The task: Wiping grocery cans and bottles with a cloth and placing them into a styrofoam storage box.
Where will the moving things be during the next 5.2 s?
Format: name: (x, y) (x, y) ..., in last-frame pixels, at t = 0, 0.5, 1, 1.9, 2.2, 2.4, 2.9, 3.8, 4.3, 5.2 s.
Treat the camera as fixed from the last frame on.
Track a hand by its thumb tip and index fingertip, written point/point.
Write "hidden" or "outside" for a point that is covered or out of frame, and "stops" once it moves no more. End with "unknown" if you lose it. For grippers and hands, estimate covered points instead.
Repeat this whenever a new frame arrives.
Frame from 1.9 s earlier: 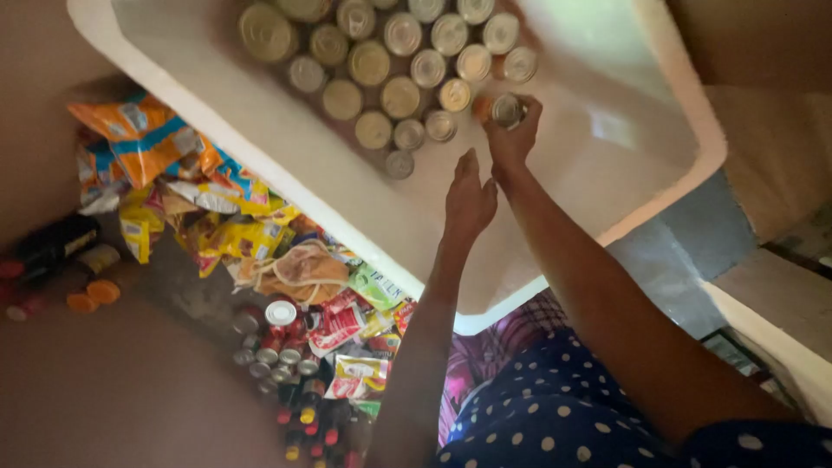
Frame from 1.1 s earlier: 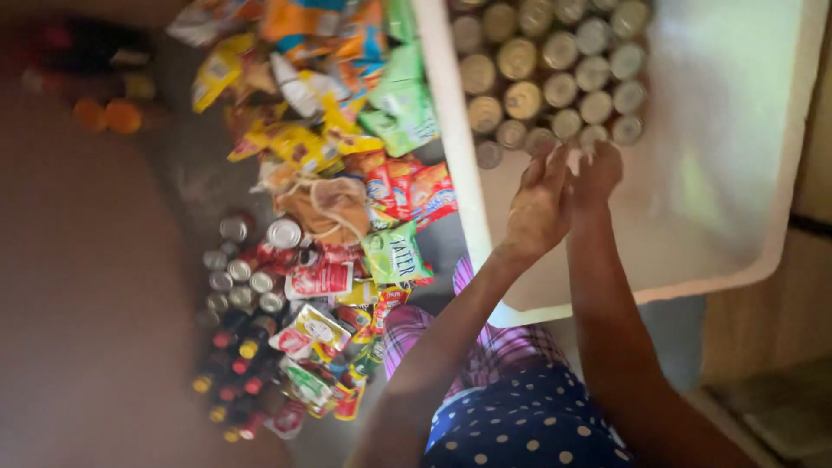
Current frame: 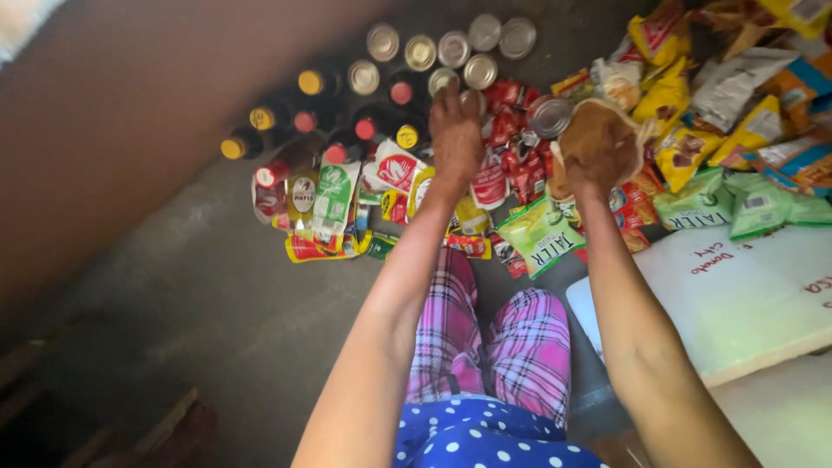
orange cloth with cream trim: (598, 140) (623, 122) (471, 48) (533, 135) (572, 201) (611, 209) (580, 208) (573, 183) (623, 203) (585, 163)
green-labeled tuna can: (443, 86) (458, 83) (480, 116) (523, 181) (541, 209) (546, 210) (543, 215) (560, 192) (586, 225) (579, 205)
left hand: (473, 122)/(477, 86) (475, 124)/(448, 65) (472, 116)/(438, 81) (545, 173)/(525, 145) (602, 212)/(589, 166) (603, 230)/(593, 170) (633, 228)/(633, 176) (715, 223)/(671, 163) (725, 263)/(729, 209) (725, 249)/(715, 205)
right hand: (569, 157)/(612, 122) (600, 137)/(617, 117) (462, 78)/(467, 37) (532, 147)/(548, 119) (633, 176)/(614, 181) (733, 168)/(695, 156) (703, 180)/(677, 173) (708, 199)/(689, 173) (786, 221)/(780, 209) (738, 261)/(786, 220)

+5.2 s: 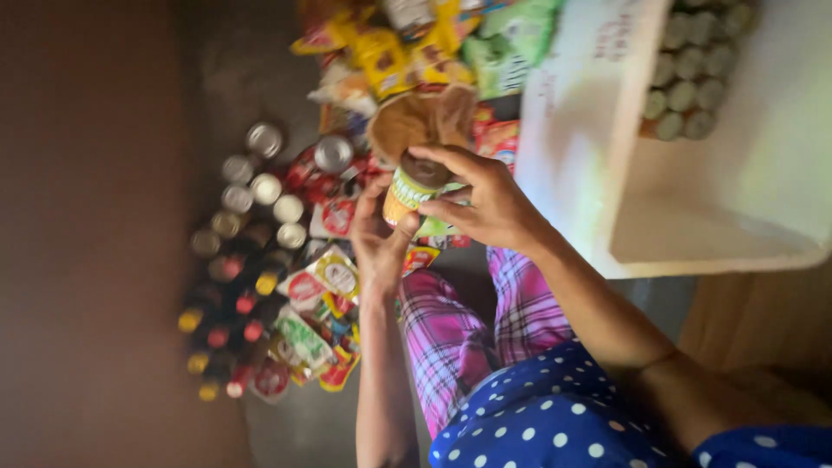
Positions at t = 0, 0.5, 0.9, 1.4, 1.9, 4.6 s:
orange cloth with cream trim: (416, 124) (416, 124) (416, 124) (416, 124) (416, 124) (398, 120)
green-labeled tuna can: (413, 190) (783, 102) (820, 112) (704, 133) (684, 129) hidden
green-labeled tuna can: (226, 224) (226, 224) hidden hidden hidden (147, 254)
left hand: (409, 215)/(390, 176) (685, 133)/(733, 47) (738, 142)/(782, 79) (674, 138)/(667, 146) (670, 135)/(666, 134) (159, 272)/(120, 262)
right hand: (424, 212)/(413, 150) (739, 138)/outside (784, 128)/outside (689, 132)/(721, 134) (670, 128)/(699, 131) (357, 157)/(356, 119)

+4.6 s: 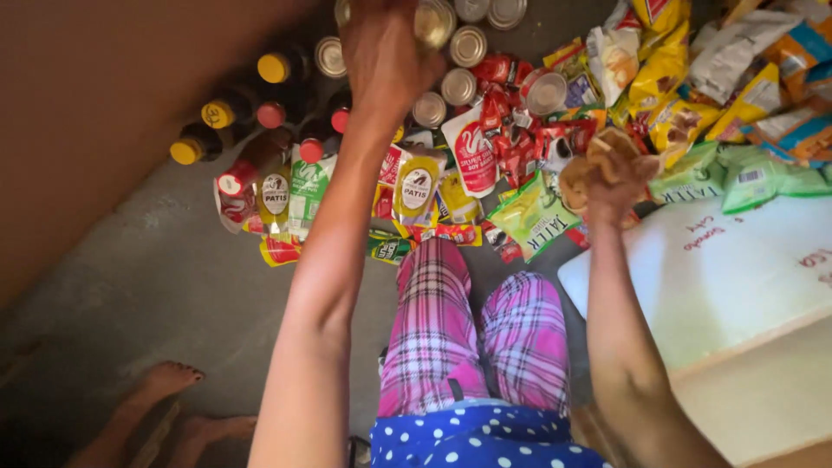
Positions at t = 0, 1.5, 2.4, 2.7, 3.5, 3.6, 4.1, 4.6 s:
orange cloth with cream trim: (598, 166) (553, 215) (572, 242) (562, 231) (598, 177) stops
green-labeled tuna can: (422, 23) (571, 277) (590, 258) (596, 253) (626, 214) (634, 228) (796, 318) outside
left hand: (438, 67)/(430, 6) (593, 245)/(601, 235) (596, 244)/(597, 237) (595, 242)/(599, 230) (608, 215)/(602, 175) (636, 239)/(629, 185) (752, 333)/(805, 293) (829, 370)/outside
right hand: (583, 167)/(624, 147) (616, 226)/(608, 235) (698, 260)/(679, 246) (729, 267)/(708, 234) (671, 227)/(624, 199) (675, 245)/(623, 212) (782, 336)/outside outside

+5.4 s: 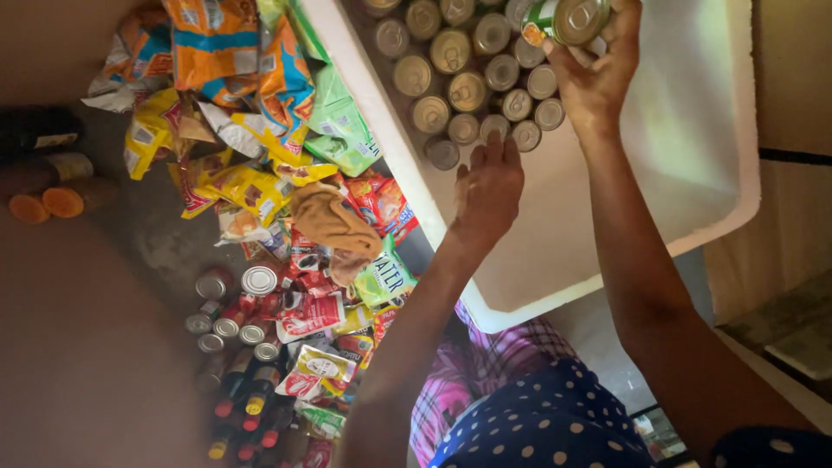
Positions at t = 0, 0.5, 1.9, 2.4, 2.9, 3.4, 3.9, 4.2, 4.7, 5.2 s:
orange cloth with cream trim: (334, 227) (334, 227) (334, 227) (334, 227) (334, 213) (347, 165) (263, 352) (285, 293) (286, 255) (229, 352)
green-labeled tuna can: (567, 18) (480, 46) hidden hidden hidden hidden hidden hidden hidden hidden
red-capped amber sauce bottle: outside outside outside outside outside (288, 452) (261, 423) (243, 403) (191, 467) (236, 460)
left hand: (504, 184)/(505, 137) (498, 189)/(501, 148) outside outside outside outside (236, 459)/(228, 453) outside outside outside
right hand: (547, 47)/outside (477, 68)/(485, 19) outside outside (333, 360)/(283, 328) (308, 261)/(297, 243) outside (197, 430)/(206, 413) (181, 406)/(190, 401) outside

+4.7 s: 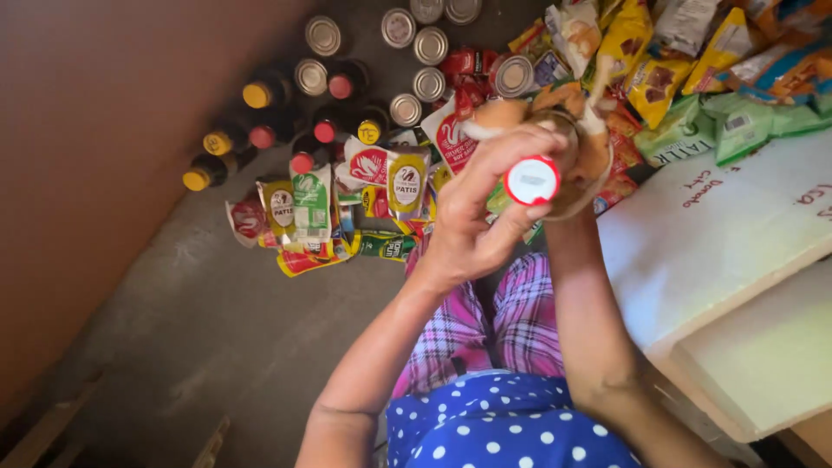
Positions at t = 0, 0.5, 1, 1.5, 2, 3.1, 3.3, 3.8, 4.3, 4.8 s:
orange cloth with cream trim: (578, 140) (591, 141) (473, 202) (494, 176) (516, 181) (543, 122) stops
red-capped amber sauce bottle: (543, 153) (499, 184) (529, 205) (535, 153) (529, 120) (768, 318) outside (720, 370) (696, 353) (722, 376)
left hand: (552, 207)/(539, 148) (553, 213)/(527, 148) (517, 278)/(518, 209) (544, 248)/(538, 193) (555, 202)/(536, 180) (743, 311)/(810, 284) (813, 373)/outside (692, 368)/(722, 354) (667, 351)/(702, 345) (715, 382)/(757, 376)
right hand: (576, 114)/(536, 106) (570, 162)/(550, 100) (556, 191)/(558, 150) (598, 207)/(605, 121) (579, 200)/(624, 155) (783, 335)/outside outside (721, 373)/(733, 384) (697, 352)/(704, 364) (725, 383)/(737, 402)

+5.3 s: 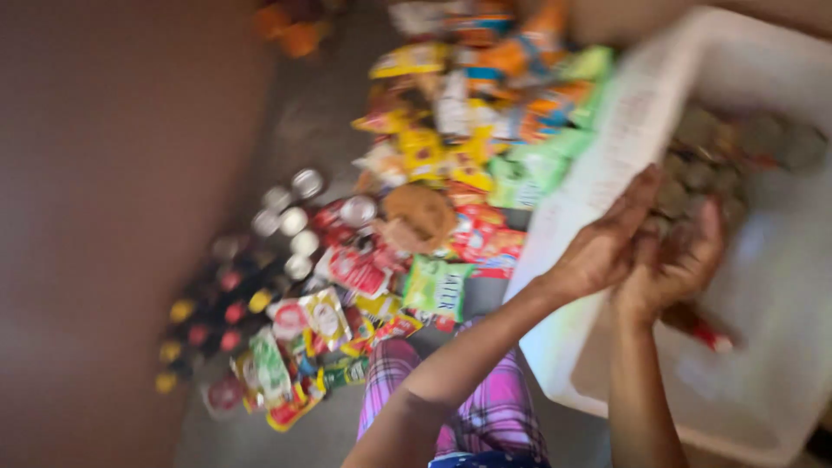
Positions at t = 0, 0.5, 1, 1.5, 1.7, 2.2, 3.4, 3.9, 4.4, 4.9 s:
orange cloth with cream trim: (416, 218) (416, 218) (416, 218) (416, 218) (416, 218) (416, 218) (384, 193) (327, 254) (297, 261) (332, 233)
red-sealed brown sauce bottle: (290, 7) (290, 7) outside outside outside (267, 22) (339, 280) (355, 270) (342, 247) (321, 194)
left hand: (641, 239)/(650, 180) (266, 190)/(224, 144) (226, 222)/(187, 185) (227, 224)/(197, 190) (226, 218)/(201, 192) (224, 212)/(197, 190) (328, 273)/(309, 264) (335, 280)/(318, 255) (337, 293)/(331, 276) (224, 264)/(262, 247)
right hand: (650, 229)/(708, 214) (300, 116)/(292, 84) outside outside outside (249, 21)/(241, 1) (360, 197)/(356, 183) (306, 195)/(302, 202) (238, 253)/(239, 220) (218, 271)/(225, 232)

